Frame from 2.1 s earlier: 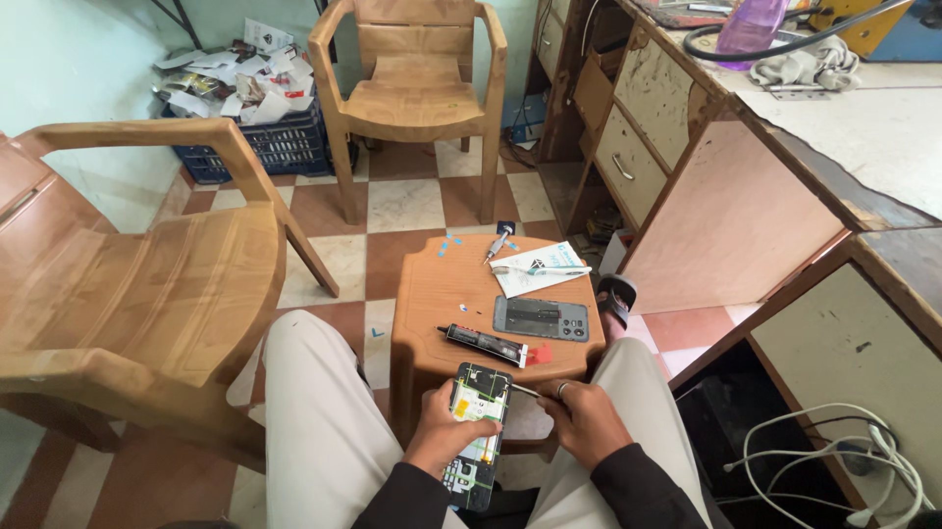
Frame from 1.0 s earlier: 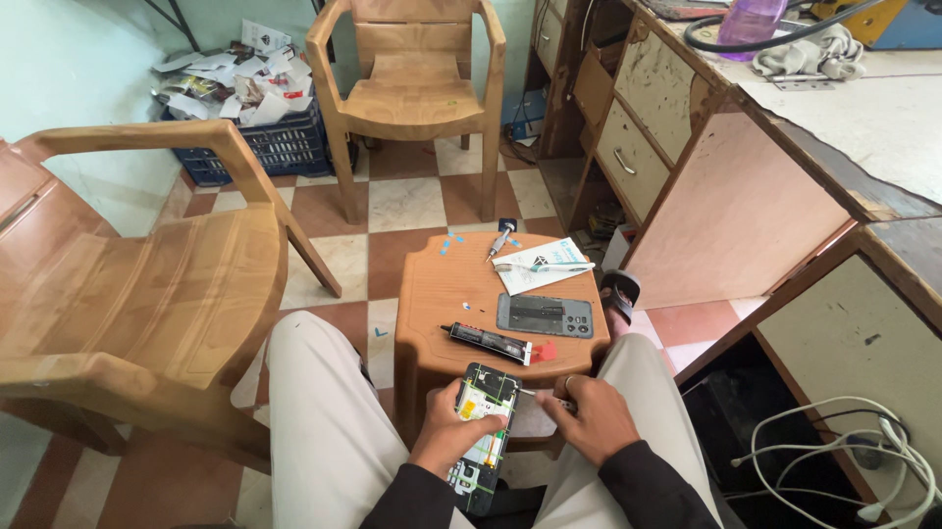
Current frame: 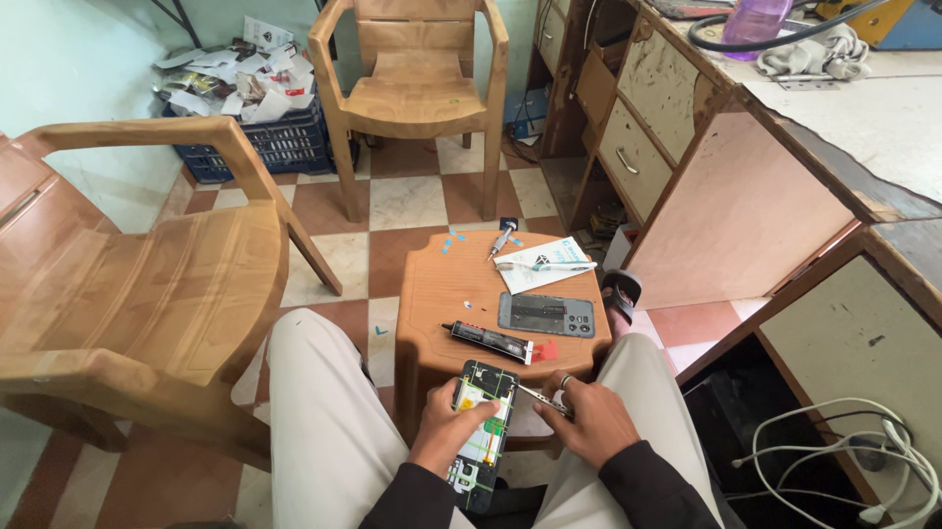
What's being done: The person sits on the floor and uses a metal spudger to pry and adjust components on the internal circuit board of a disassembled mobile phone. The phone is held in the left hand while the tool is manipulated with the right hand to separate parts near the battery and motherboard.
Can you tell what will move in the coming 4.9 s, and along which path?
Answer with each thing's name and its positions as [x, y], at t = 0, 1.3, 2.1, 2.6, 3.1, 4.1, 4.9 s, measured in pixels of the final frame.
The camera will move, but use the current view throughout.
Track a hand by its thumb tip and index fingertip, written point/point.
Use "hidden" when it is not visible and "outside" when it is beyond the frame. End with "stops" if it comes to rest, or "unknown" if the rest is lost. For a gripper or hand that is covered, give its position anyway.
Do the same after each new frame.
right hand: [540, 405]/[552, 397] [545, 413]/[550, 394] [551, 392]/[567, 405] [553, 390]/[572, 409] [544, 403]/[559, 387] [543, 403]/[553, 396] [545, 399]/[557, 397]

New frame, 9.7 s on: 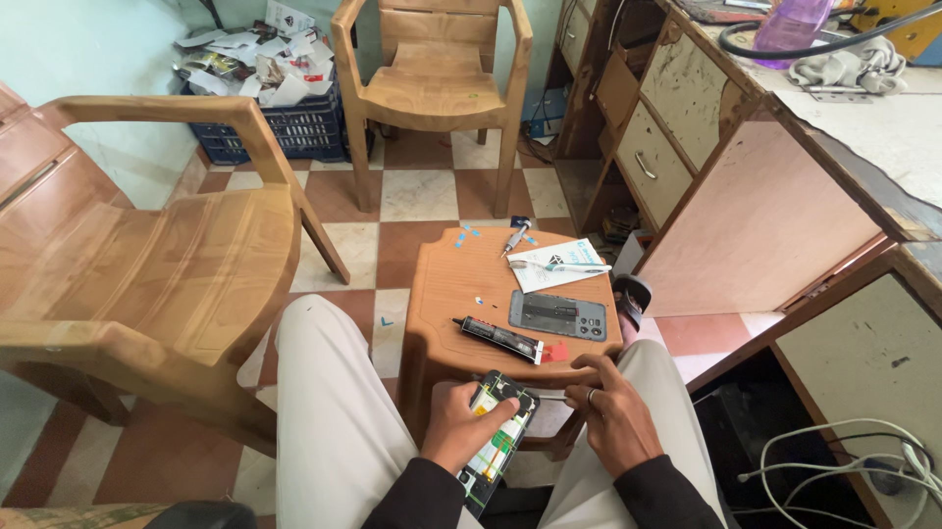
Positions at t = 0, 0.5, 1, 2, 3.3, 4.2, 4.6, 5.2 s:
left hand: [515, 403]/[507, 406] [524, 414]/[515, 414] [530, 412]/[507, 414] [513, 381]/[508, 411] [508, 377]/[493, 400] stops
right hand: [574, 396]/[568, 394] [551, 410]/[581, 410] [569, 419]/[569, 402] [567, 399]/[560, 389] [565, 419]/[576, 406] [566, 416]/[562, 396] [559, 404]/[584, 425] [555, 408]/[574, 419]

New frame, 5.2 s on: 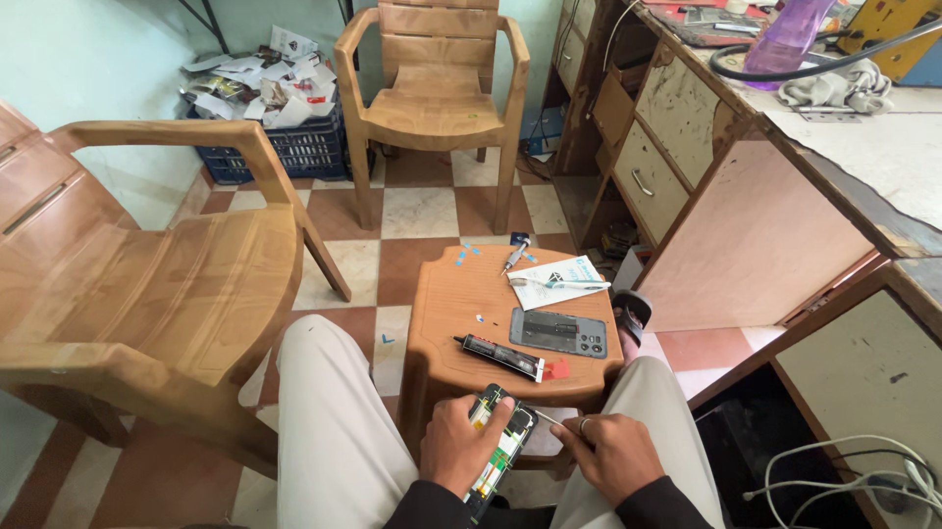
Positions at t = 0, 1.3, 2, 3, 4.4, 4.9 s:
disassembled phone with exposed circuit board: [489, 453] [488, 454] [502, 457] [509, 465] stops
left hand: [512, 401]/[489, 422] [506, 403]/[489, 416] [517, 402]/[501, 409] [516, 402]/[504, 397] stops
right hand: [557, 430]/[577, 441] [559, 436]/[564, 427] [557, 432]/[572, 421] [557, 425]/[554, 426] [549, 433]/[555, 422] [555, 421]/[553, 446]

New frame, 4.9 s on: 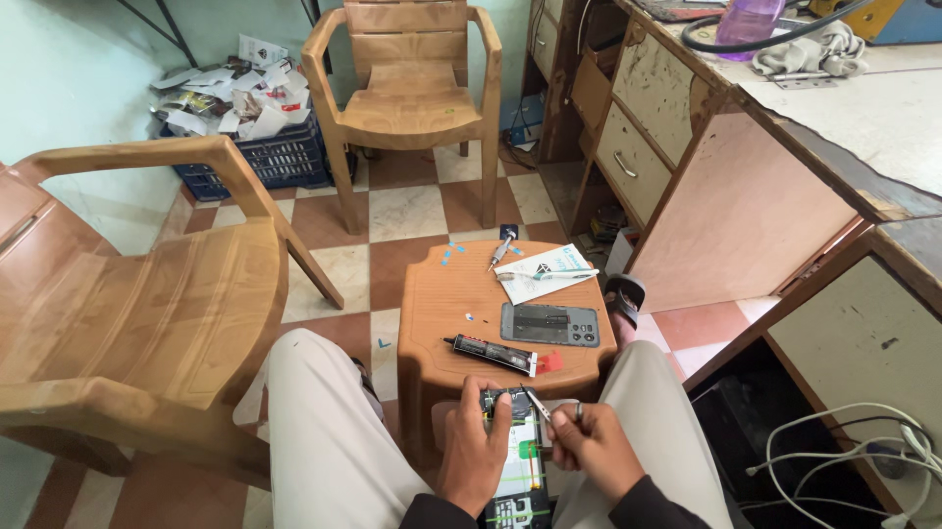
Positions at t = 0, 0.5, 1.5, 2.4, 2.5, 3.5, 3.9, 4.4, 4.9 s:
right hand: [552, 413]/[551, 438] [555, 414]/[557, 431] [543, 423]/[554, 414] [547, 415]/[556, 429] [548, 416]/[564, 441] [543, 430]/[554, 417] [551, 414]/[570, 443] [546, 425]/[555, 435] [542, 426]/[560, 433]

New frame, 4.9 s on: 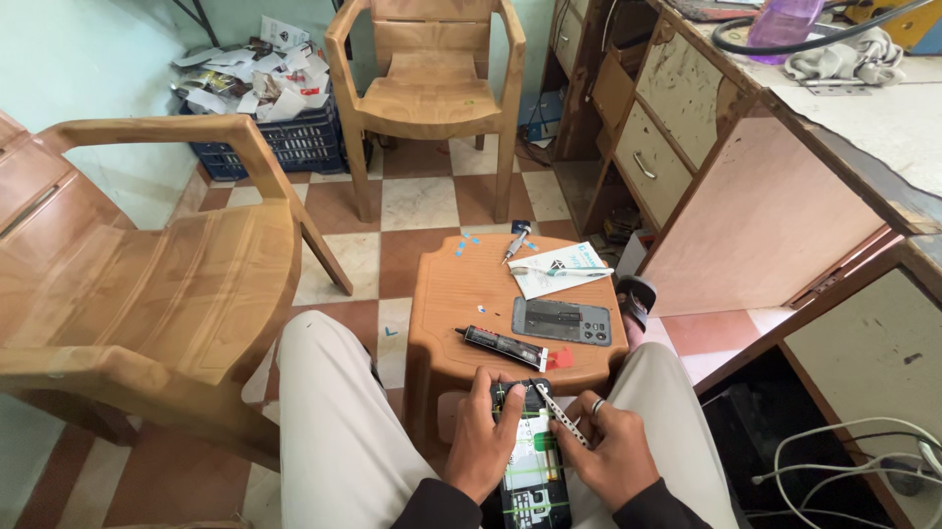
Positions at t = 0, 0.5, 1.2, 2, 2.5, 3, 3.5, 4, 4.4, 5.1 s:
right hand: [555, 422]/[572, 429] [556, 415]/[572, 444] [552, 430]/[564, 433] [567, 412]/[578, 433] [557, 415]/[570, 413] [553, 416]/[576, 445] [561, 421]/[577, 447] [559, 426]/[567, 422] [560, 428]/[567, 408] [558, 420]/[571, 418]

